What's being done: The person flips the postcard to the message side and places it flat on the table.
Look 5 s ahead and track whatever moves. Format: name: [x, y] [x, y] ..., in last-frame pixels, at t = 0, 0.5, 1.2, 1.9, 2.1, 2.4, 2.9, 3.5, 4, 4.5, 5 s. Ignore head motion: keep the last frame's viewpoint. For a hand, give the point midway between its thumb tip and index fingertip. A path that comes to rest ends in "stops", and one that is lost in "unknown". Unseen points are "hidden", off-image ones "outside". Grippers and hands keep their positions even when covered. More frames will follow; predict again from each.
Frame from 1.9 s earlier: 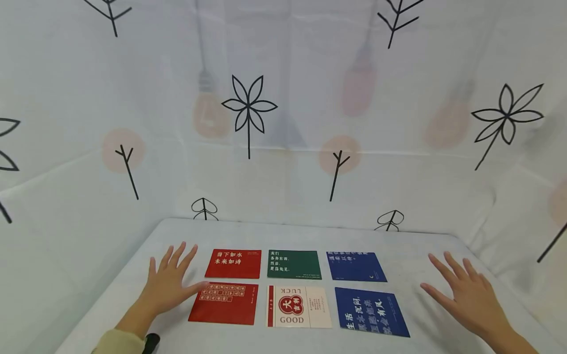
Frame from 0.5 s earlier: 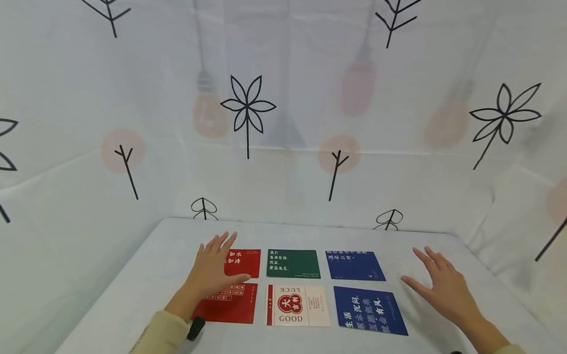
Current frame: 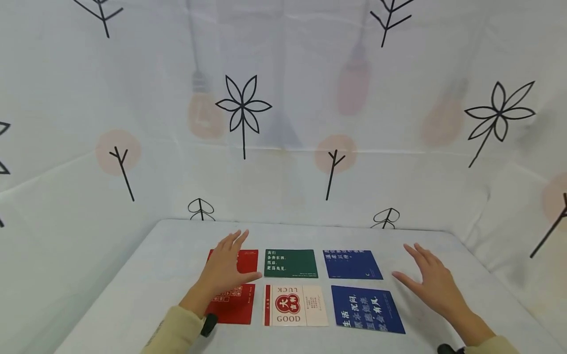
left hand: [261, 254] [273, 253] [297, 251] [317, 252] [322, 252] [330, 253] [340, 254] [343, 257] [341, 260] [336, 262] [336, 262]
right hand: [409, 260] [402, 257] [393, 256] [384, 254] [382, 253] [379, 255] [379, 254] [376, 255] [379, 262] stops

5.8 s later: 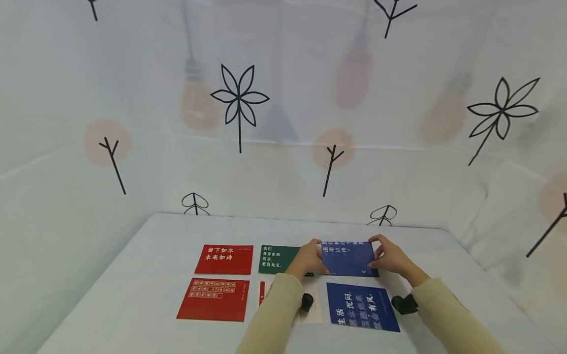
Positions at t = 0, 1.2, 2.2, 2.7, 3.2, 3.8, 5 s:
blue postcard with white back: [348, 259] [353, 250] [354, 248] [355, 249] [354, 251] [354, 252] [355, 256]
left hand: [333, 257] [334, 248] [332, 245] [333, 245] [334, 246] [333, 247] [335, 254]
right hand: [379, 255] [388, 255] stops

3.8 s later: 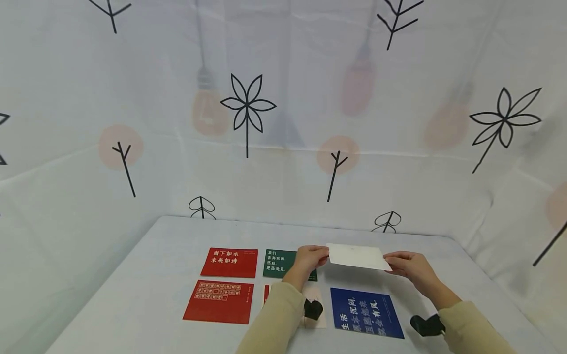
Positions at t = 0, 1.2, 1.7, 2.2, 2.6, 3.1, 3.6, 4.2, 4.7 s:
blue postcard with white back: [358, 257] [359, 261] [357, 264] [356, 268] stops
left hand: [337, 252] [339, 259] [337, 262] [338, 268] [337, 271] [338, 271] [340, 269] [340, 272] [340, 279]
right hand: [394, 259] [397, 261] [395, 266] [394, 269] [393, 273] [392, 274] [393, 273] [397, 271] [400, 276]

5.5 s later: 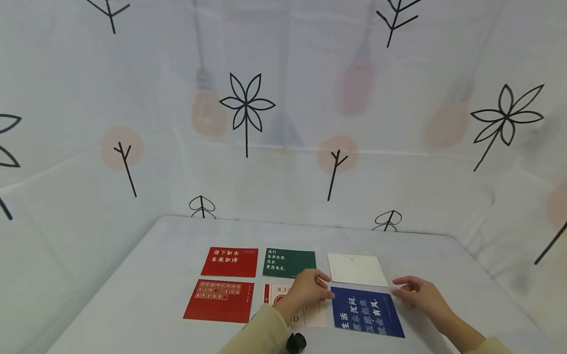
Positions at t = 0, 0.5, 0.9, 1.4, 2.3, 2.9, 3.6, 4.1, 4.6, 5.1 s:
blue postcard with large white characters: [366, 311] [366, 311] [366, 311] [365, 309] [366, 303] [366, 293] [372, 286] [373, 294] [370, 299] [371, 307]
left hand: [341, 291] [342, 296] [342, 301] [342, 302] [342, 298] [343, 290] [347, 282] [348, 285] [345, 291] [347, 301]
right hand: [403, 289] [399, 305] [403, 311] [400, 308] [407, 301] [407, 296] [411, 290] [407, 295] [408, 296] [407, 304]

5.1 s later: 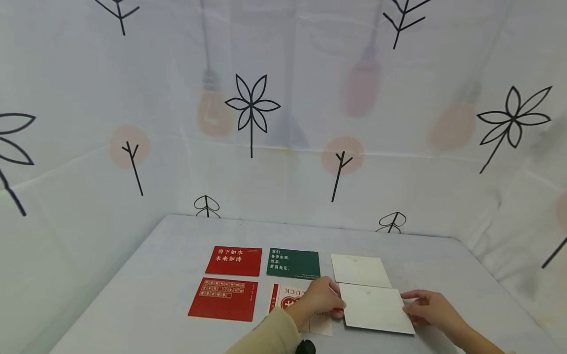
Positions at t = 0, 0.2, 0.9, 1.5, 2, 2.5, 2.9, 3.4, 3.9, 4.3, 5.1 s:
left hand: [351, 302] [350, 303] [349, 305] [348, 303] [346, 297] [340, 291] [334, 287] [326, 282] [309, 275] [302, 270] [286, 262]
right hand: [411, 306] [411, 308] [410, 311] [410, 311] [409, 307] [401, 297] [389, 291] [376, 286] [365, 280] [359, 275] [339, 266]

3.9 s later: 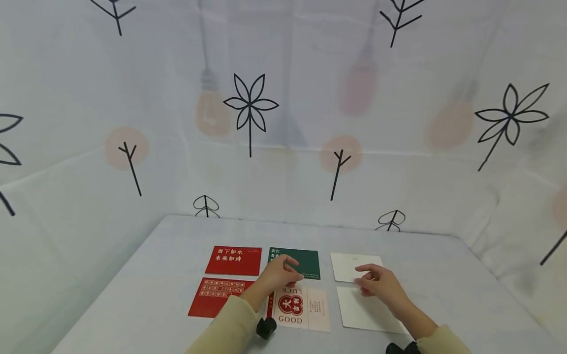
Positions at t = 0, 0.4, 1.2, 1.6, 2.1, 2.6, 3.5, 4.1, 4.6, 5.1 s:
left hand: [308, 274] [302, 269] [285, 261] [282, 261] [279, 260] [279, 261] [279, 261] [279, 262] [276, 253] [277, 249]
right hand: [365, 278] [358, 274] [338, 265] [331, 261] [328, 261] [327, 261] [328, 257] [329, 255] [330, 253] [330, 250]

